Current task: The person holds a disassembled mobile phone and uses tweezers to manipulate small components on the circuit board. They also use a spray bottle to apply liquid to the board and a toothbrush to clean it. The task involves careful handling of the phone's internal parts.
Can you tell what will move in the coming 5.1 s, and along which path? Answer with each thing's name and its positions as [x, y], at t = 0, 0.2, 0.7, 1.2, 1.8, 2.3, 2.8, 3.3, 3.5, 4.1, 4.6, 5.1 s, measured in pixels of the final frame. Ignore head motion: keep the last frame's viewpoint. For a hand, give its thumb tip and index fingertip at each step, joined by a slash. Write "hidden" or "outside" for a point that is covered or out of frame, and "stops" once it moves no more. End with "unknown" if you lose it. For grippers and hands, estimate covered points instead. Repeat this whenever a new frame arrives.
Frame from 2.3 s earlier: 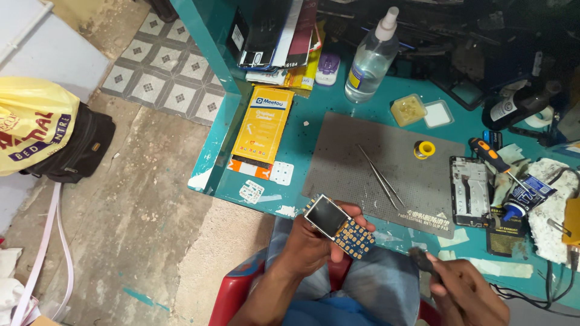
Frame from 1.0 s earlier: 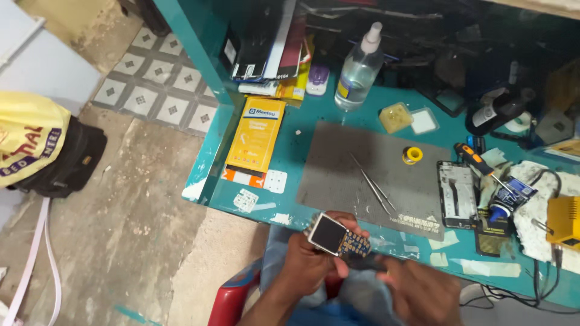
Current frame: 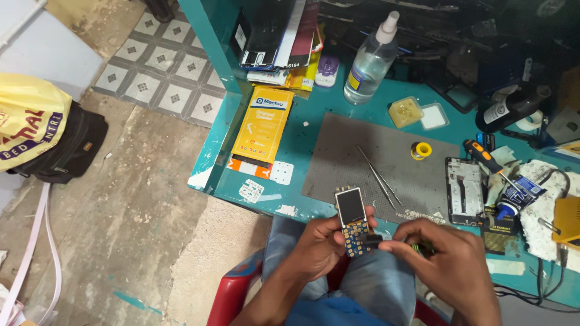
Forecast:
phone circuit board with screen: [353, 221] [358, 226] [352, 226] [337, 223] [338, 190] [345, 192] [341, 190] [344, 192] stops
green and black toothbrush: [412, 246] [409, 241] [400, 237] [408, 167] [411, 162] stops
metal tweezers: [380, 178] [380, 178] [380, 178] [380, 178] [405, 177] [417, 197] [414, 204] [412, 216] [408, 207] [411, 205] [400, 215] [371, 221]
left hand: [340, 236]/[365, 213] [342, 239]/[367, 219] [342, 238]/[361, 221] [329, 239]/[348, 215] [335, 202]/[346, 182] [342, 204]/[355, 184] [340, 198]/[352, 185] [341, 196]/[356, 186] [337, 192]/[353, 183] stops
right hand: [384, 245]/[400, 237] [376, 244]/[392, 234] [366, 242]/[386, 236] [406, 170]/[416, 156] [410, 194]/[403, 184] [396, 210]/[405, 197] [392, 214]/[400, 203] [396, 218]/[399, 213] [411, 216]/[405, 208] [412, 218]/[415, 208] [398, 227]/[401, 215] [372, 233]/[377, 225]

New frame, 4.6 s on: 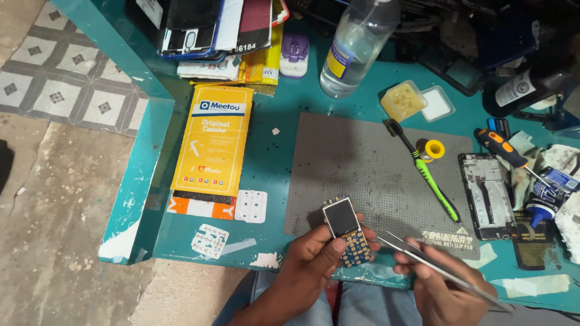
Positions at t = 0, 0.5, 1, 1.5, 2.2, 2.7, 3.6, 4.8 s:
phone circuit board with screen: [347, 232] [347, 228] [345, 228] [346, 229] [347, 229] [334, 230] [328, 232] [321, 229]
metal tweezers: [444, 273] [400, 286] [396, 285] [398, 285] [412, 284] [389, 279] [381, 291] [396, 301]
left hand: [341, 240]/[359, 218] [340, 237]/[360, 219] [340, 237]/[358, 217] [340, 237]/[360, 218] [339, 237]/[358, 218] [352, 250]/[354, 223] [353, 247]/[349, 226] [337, 239]/[339, 216]
right hand: [425, 269]/[426, 250] [388, 280]/[398, 272] [384, 278]/[394, 270] [384, 277]/[396, 269] [399, 274]/[408, 273] [376, 267]/[386, 258] [371, 296]/[370, 284] [379, 290]/[388, 286]

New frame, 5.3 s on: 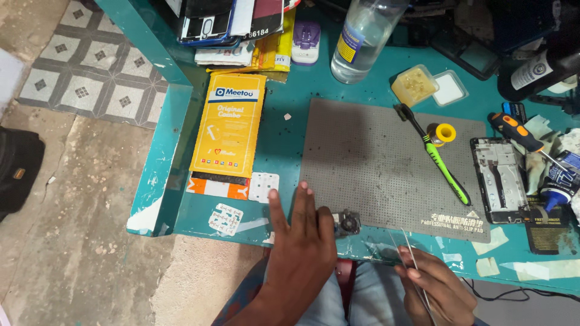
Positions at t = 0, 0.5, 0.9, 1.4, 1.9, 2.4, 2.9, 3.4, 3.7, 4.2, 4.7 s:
phone circuit board with screen: [343, 223] [346, 228] [329, 218] [329, 217] [351, 226] [359, 225] [360, 229] [342, 235] [348, 244] [342, 229] [337, 216]
metal tweezers: [418, 277] [426, 285] [437, 279] [438, 276] [423, 289] [424, 292] [444, 304] [427, 303] [413, 300] [425, 303] [399, 281]
left hand: [323, 230]/[317, 212] [329, 242]/[329, 223] [343, 225]/[345, 217] [342, 222]/[344, 216] [357, 239]/[354, 217] [362, 240]/[349, 217] [363, 240]/[351, 216] [367, 247]/[363, 235] [378, 268]/[382, 258] [348, 233]/[364, 229] [339, 220]/[356, 199]
right hand: [399, 265]/[410, 266] [401, 264]/[418, 264] [415, 261]/[418, 247] [412, 255]/[418, 241] [393, 261]/[406, 245] [403, 274]/[416, 259] [417, 292]/[434, 268] [413, 293]/[433, 282] [404, 300]/[419, 286] [418, 296]/[415, 277] [390, 270]/[393, 257]

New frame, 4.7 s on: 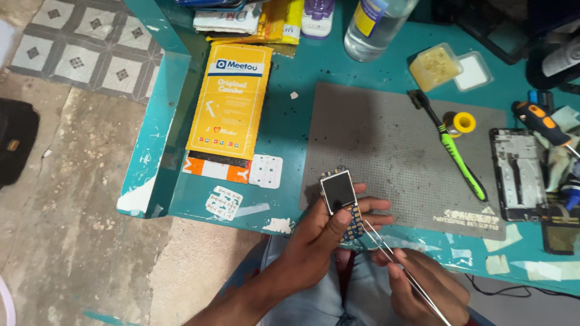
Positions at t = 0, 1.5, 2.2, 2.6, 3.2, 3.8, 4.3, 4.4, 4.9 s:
metal tweezers: [406, 274] [396, 266] stops
right hand: [396, 263]/[400, 250] [381, 246]/[391, 236] [379, 249]/[386, 244] [379, 247]/[386, 242] [379, 246]/[388, 236] stops

